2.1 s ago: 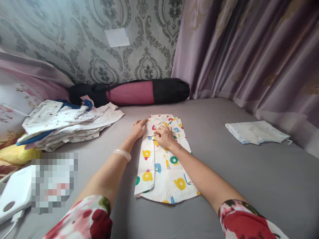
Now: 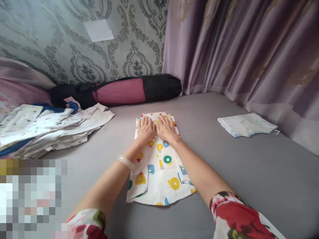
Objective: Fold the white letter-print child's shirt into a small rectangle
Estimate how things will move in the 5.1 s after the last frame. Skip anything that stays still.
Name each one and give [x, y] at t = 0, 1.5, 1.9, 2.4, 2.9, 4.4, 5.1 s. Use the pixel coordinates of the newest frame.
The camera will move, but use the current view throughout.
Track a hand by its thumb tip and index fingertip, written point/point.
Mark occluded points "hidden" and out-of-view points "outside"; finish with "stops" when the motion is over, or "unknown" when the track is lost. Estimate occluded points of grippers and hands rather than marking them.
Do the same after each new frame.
left hand: [154, 125]/[150, 120] [151, 148]/[151, 137] [152, 149]/[151, 138] [151, 147]/[150, 138] [148, 144]/[147, 141] [144, 145]/[146, 143] [149, 147]/[151, 139]
right hand: [158, 125]/[158, 118] [155, 121]/[157, 116] [153, 119]/[158, 114] [141, 120]/[143, 115] [141, 121]/[143, 116] [145, 121]/[146, 117] [153, 125]/[154, 120]

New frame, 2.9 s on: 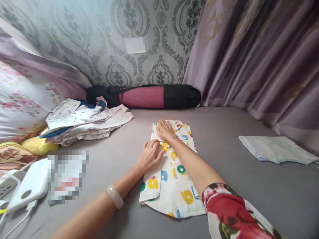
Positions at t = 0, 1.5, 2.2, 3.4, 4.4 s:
left hand: [163, 151]/[162, 147] [158, 151]/[161, 148] [164, 153]/[165, 146] [165, 154]/[166, 146] [160, 181]/[157, 162]
right hand: [157, 127]/[159, 121] [162, 128]/[162, 123] [168, 132]/[169, 127] [173, 149]/[172, 139] [185, 193]/[179, 161]

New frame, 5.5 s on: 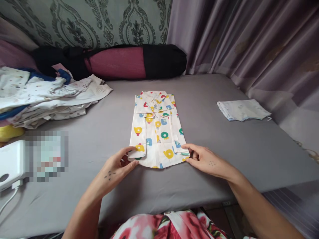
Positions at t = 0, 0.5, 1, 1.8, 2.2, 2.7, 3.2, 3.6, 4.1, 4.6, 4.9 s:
white letter-print child's shirt: [157, 130] [157, 130] [156, 121] stops
left hand: [138, 160]/[137, 150] [130, 153]/[136, 150] [132, 142]/[133, 142] [137, 138]/[135, 127] [157, 148]/[155, 130] [152, 145]/[155, 133] [150, 140]/[150, 129] [148, 141]/[149, 130] [145, 140]/[143, 129] [139, 138]/[135, 126] [141, 139]/[136, 128]
right hand: [187, 158]/[181, 148] [186, 149]/[180, 149] [185, 136]/[181, 137] [182, 133]/[177, 127] [159, 150]/[156, 131] unknown

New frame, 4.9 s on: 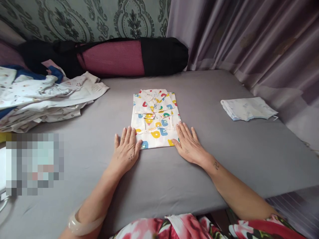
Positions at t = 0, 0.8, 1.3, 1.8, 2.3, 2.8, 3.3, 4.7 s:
white letter-print child's shirt: [156, 120] [156, 120] [156, 120] [156, 119] [158, 130] [162, 140] [160, 134] [160, 131]
left hand: [140, 141]/[135, 129] [153, 149]/[156, 145] [153, 145]/[156, 144] [131, 142]/[140, 134] [136, 154]/[138, 155] [135, 144]/[137, 144] [137, 128]/[136, 130] [143, 131]/[139, 121]
right hand: [172, 139]/[176, 125] [163, 155]/[157, 140] [166, 146]/[159, 138] [189, 138]/[173, 128] [192, 147]/[183, 147] [192, 137]/[183, 136] [183, 123]/[189, 130] [181, 122]/[192, 114]

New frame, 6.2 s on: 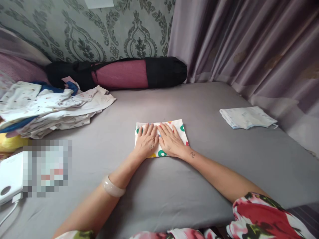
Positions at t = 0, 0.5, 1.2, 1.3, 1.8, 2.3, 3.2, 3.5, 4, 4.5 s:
left hand: [157, 135]/[156, 127] [156, 134]/[152, 126] [153, 134]/[146, 125] [153, 133]/[146, 125] [149, 148]/[143, 135] [145, 150]/[141, 138] [145, 150]/[141, 138] [141, 147]/[139, 139] [131, 144]/[132, 139] [126, 143]/[129, 137]
right hand: [160, 137]/[159, 126] [163, 134]/[163, 124] [167, 131]/[172, 122] [167, 131]/[172, 122] [171, 137]/[175, 126] [168, 132]/[173, 122] [156, 135]/[159, 124] [149, 135]/[154, 123] [146, 136]/[151, 125] [137, 137]/[141, 125]

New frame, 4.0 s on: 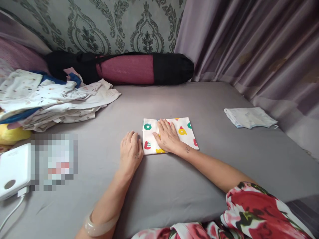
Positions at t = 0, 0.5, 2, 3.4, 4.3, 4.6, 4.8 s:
white letter-print child's shirt: [169, 135] [169, 136] [168, 136] [167, 136] [171, 138] [176, 133] [177, 116]
left hand: [139, 140]/[139, 135] [135, 139]/[137, 133] [145, 141]/[147, 133] [156, 125]/[155, 124] [156, 126]/[155, 121] [158, 123]/[158, 122] [158, 105]/[158, 103]
right hand: [154, 132]/[158, 122] [145, 133]/[148, 122] [153, 138]/[149, 126] [176, 125]/[175, 123] [188, 125]/[184, 123] [199, 124]/[197, 121] [203, 112]/[195, 108]

